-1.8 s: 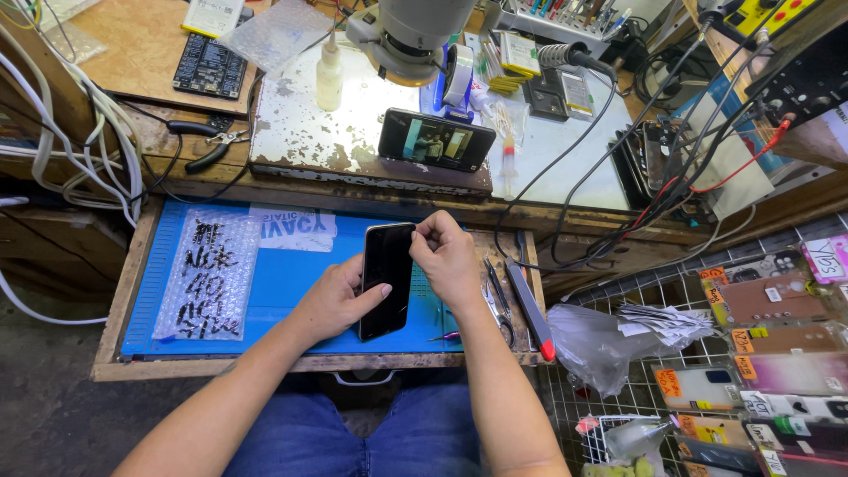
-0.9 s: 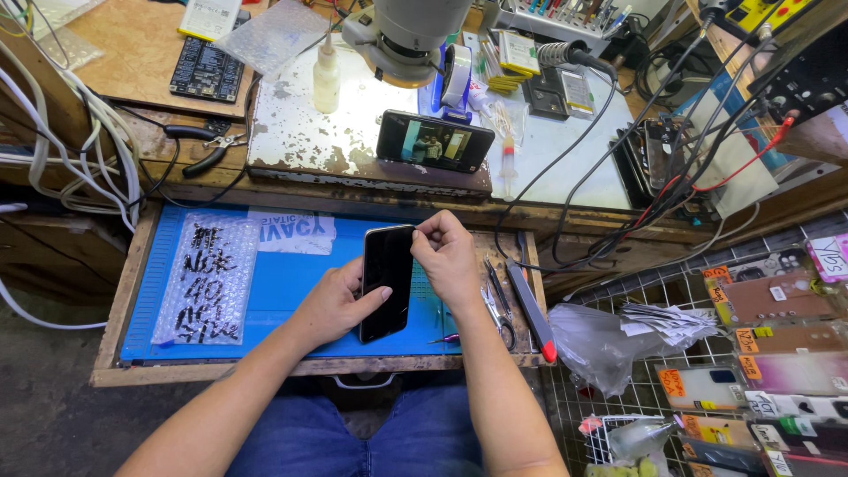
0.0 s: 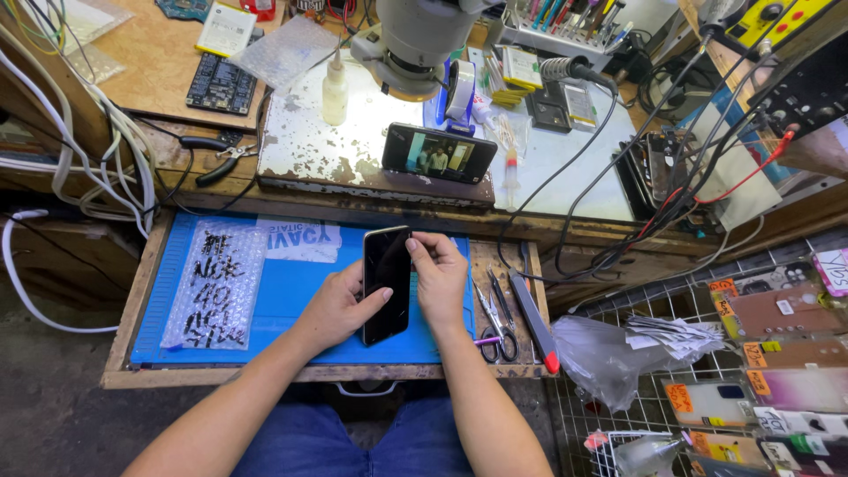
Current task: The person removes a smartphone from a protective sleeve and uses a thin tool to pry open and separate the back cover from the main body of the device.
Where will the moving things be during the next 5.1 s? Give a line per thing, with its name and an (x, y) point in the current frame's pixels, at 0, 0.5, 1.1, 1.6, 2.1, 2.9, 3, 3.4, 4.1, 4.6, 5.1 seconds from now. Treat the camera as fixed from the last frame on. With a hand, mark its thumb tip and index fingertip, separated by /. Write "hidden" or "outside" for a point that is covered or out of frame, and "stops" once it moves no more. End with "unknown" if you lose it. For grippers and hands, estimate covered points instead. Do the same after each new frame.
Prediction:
left hand: (388, 292)/(389, 275) (387, 293)/(390, 274) (386, 291)/(386, 270) (389, 293)/(388, 270) (388, 291)/(392, 262) (389, 290)/(390, 266) (387, 291)/(391, 267) (391, 295)/(392, 275) (389, 290)/(395, 260) (389, 293)/(397, 264) (383, 280)/(391, 253)
right hand: (411, 243)/(410, 238) (411, 241)/(410, 247) (408, 247)/(406, 242) (411, 243)/(412, 243) (419, 245)/(413, 238) (417, 240)/(411, 239) (417, 244)/(413, 239) (419, 239)/(416, 243) (423, 238)/(415, 238) stops

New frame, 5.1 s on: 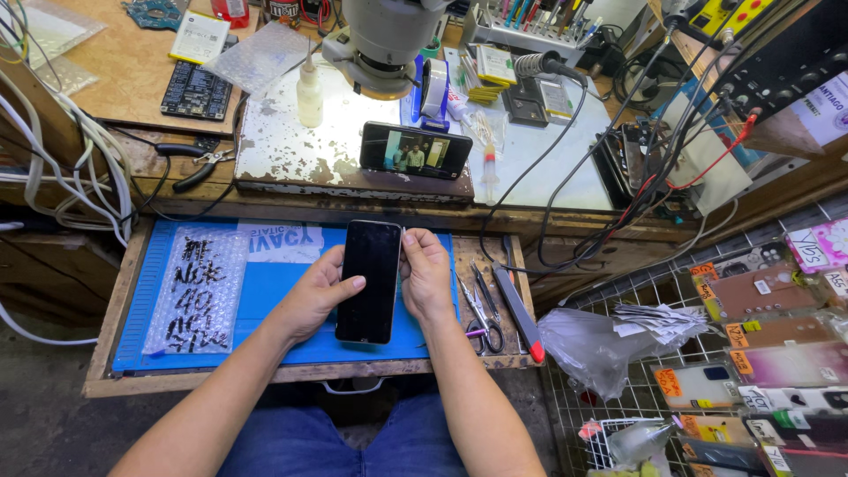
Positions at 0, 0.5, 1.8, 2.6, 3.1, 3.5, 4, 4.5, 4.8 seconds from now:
black-screen smartphone with silver back: (368, 282) (366, 288) (363, 287) (366, 289) (366, 289) (369, 292) (369, 301) (352, 320) (373, 263)
small white wipe scrap: (403, 232) (404, 235) (507, 348) (563, 362) hidden hidden hidden hidden hidden
left hand: (365, 279)/(372, 253) (361, 282)/(375, 256) (361, 284)/(373, 256) (364, 287)/(375, 259) (364, 286)/(374, 257) (367, 291)/(379, 259) (369, 298)/(383, 264) (363, 302)/(385, 285) (306, 243)/(361, 246)
right hand: (408, 235)/(403, 238) (413, 234)/(409, 237) (519, 338)/(518, 337) (575, 360)/(576, 350) (554, 372)/(557, 365) (544, 394)/(545, 387) (502, 337)/(509, 315) (398, 328)/(360, 274) (386, 296)/(388, 232)

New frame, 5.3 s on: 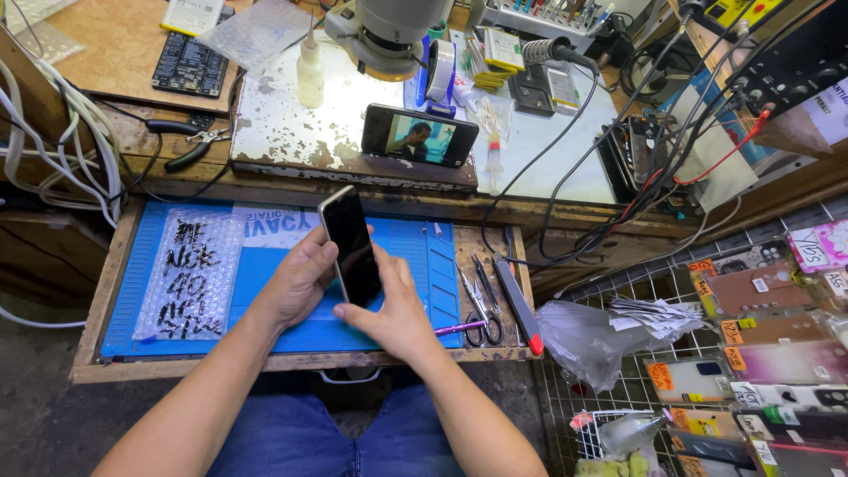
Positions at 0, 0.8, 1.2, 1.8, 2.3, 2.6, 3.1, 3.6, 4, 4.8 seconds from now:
black-screen smartphone with silver back: (352, 249) (351, 273) (352, 276) (347, 278) (347, 271) (347, 273) (349, 276) (351, 273) stops
left hand: (334, 247)/(354, 227) (332, 255)/(371, 235) (335, 258)/(371, 239) (339, 258)/(369, 255) (325, 243)/(367, 239) (325, 232)/(370, 250) (345, 244)/(350, 225) (372, 286)/(361, 223) (369, 288)/(363, 226) (373, 290)/(355, 220)
right hand: (338, 315)/(371, 243) (380, 255)/(387, 233) (383, 257)/(389, 235) (388, 250)/(393, 235) (386, 254)/(390, 246) (385, 258)/(383, 235) (385, 260)/(385, 238) (373, 272)/(378, 236) stops

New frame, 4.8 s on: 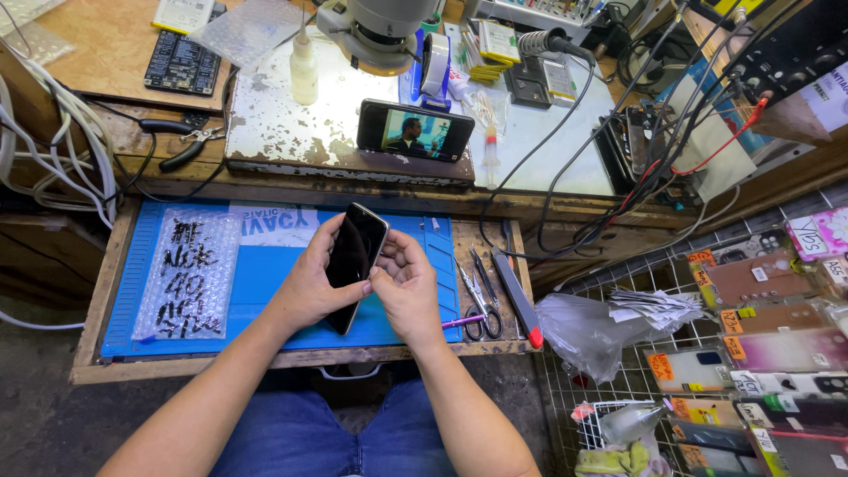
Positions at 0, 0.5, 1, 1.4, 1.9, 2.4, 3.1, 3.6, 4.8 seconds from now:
left hand: (372, 287)/(352, 217) (372, 288)/(351, 217) (370, 287)/(348, 215) (360, 279)/(360, 222) (343, 261)/(378, 256) (340, 255)/(372, 267) (344, 259)/(380, 269) (357, 274)/(384, 252) (379, 300)/(361, 225)
right hand: (372, 267)/(379, 231) (374, 271)/(384, 228) (371, 270)/(381, 227) (367, 266)/(380, 220) (373, 259)/(390, 226) (379, 260)/(397, 237) (385, 259)/(400, 239) (383, 261)/(397, 233) (400, 264)/(398, 233)

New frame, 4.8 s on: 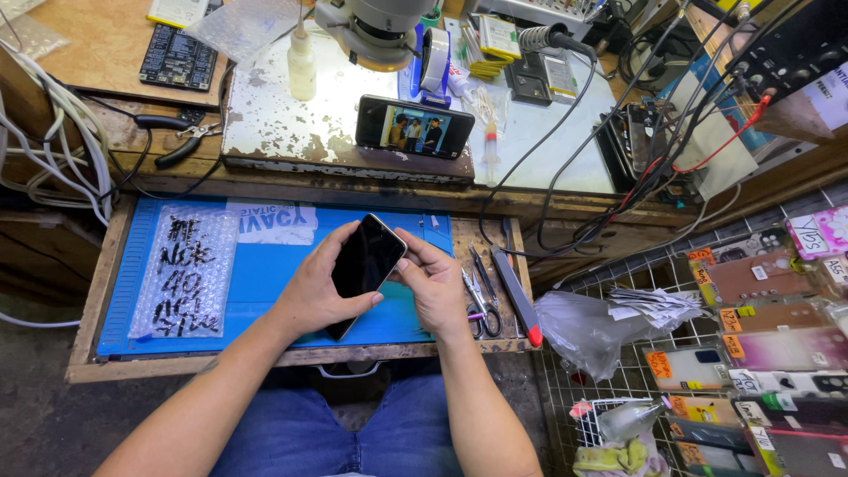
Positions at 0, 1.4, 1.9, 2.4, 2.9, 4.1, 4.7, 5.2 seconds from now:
black-screen smartphone with silver back: (360, 272) (363, 269) (375, 273) (380, 282) (352, 283) (343, 270) stops
small white pry piece: (435, 220) (435, 220) (435, 220) (435, 220) (435, 220) hidden (398, 256) (393, 255)
left hand: (378, 299)/(360, 223) (375, 299)/(352, 223) (378, 304)/(368, 228) (375, 309)/(392, 249) (349, 291)/(364, 269) (337, 283)/(360, 252) stops
right hand: (399, 262)/(397, 231) (403, 252)/(394, 237) (416, 269)/(402, 239) (428, 289)/(406, 246) (416, 315)/(405, 286) (433, 223)/(435, 213) (400, 256)/(397, 246) (396, 257)/(394, 246)

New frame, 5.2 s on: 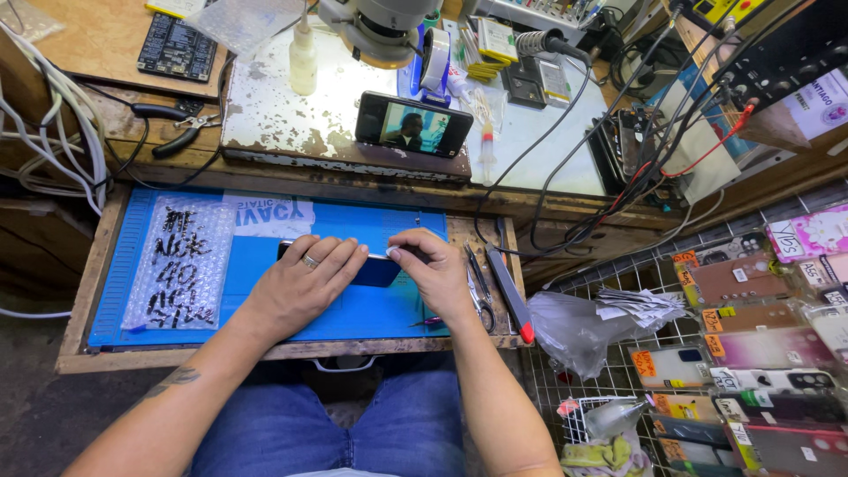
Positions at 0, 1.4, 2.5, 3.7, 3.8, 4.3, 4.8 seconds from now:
small white pry piece: (391, 250) (405, 242) (418, 232) stops
left hand: (336, 281)/(360, 247) (339, 283)/(363, 251) (340, 281)/(322, 217) (349, 298)/(348, 242) (349, 298)/(349, 240) (350, 300)/(353, 246) (347, 290)/(347, 237)
right hand: (392, 253)/(391, 243) (410, 244)/(409, 237) (383, 274)/(378, 243) (399, 291)/(382, 248) (402, 291)/(385, 249) (400, 276)/(388, 254) (412, 278)/(400, 257)

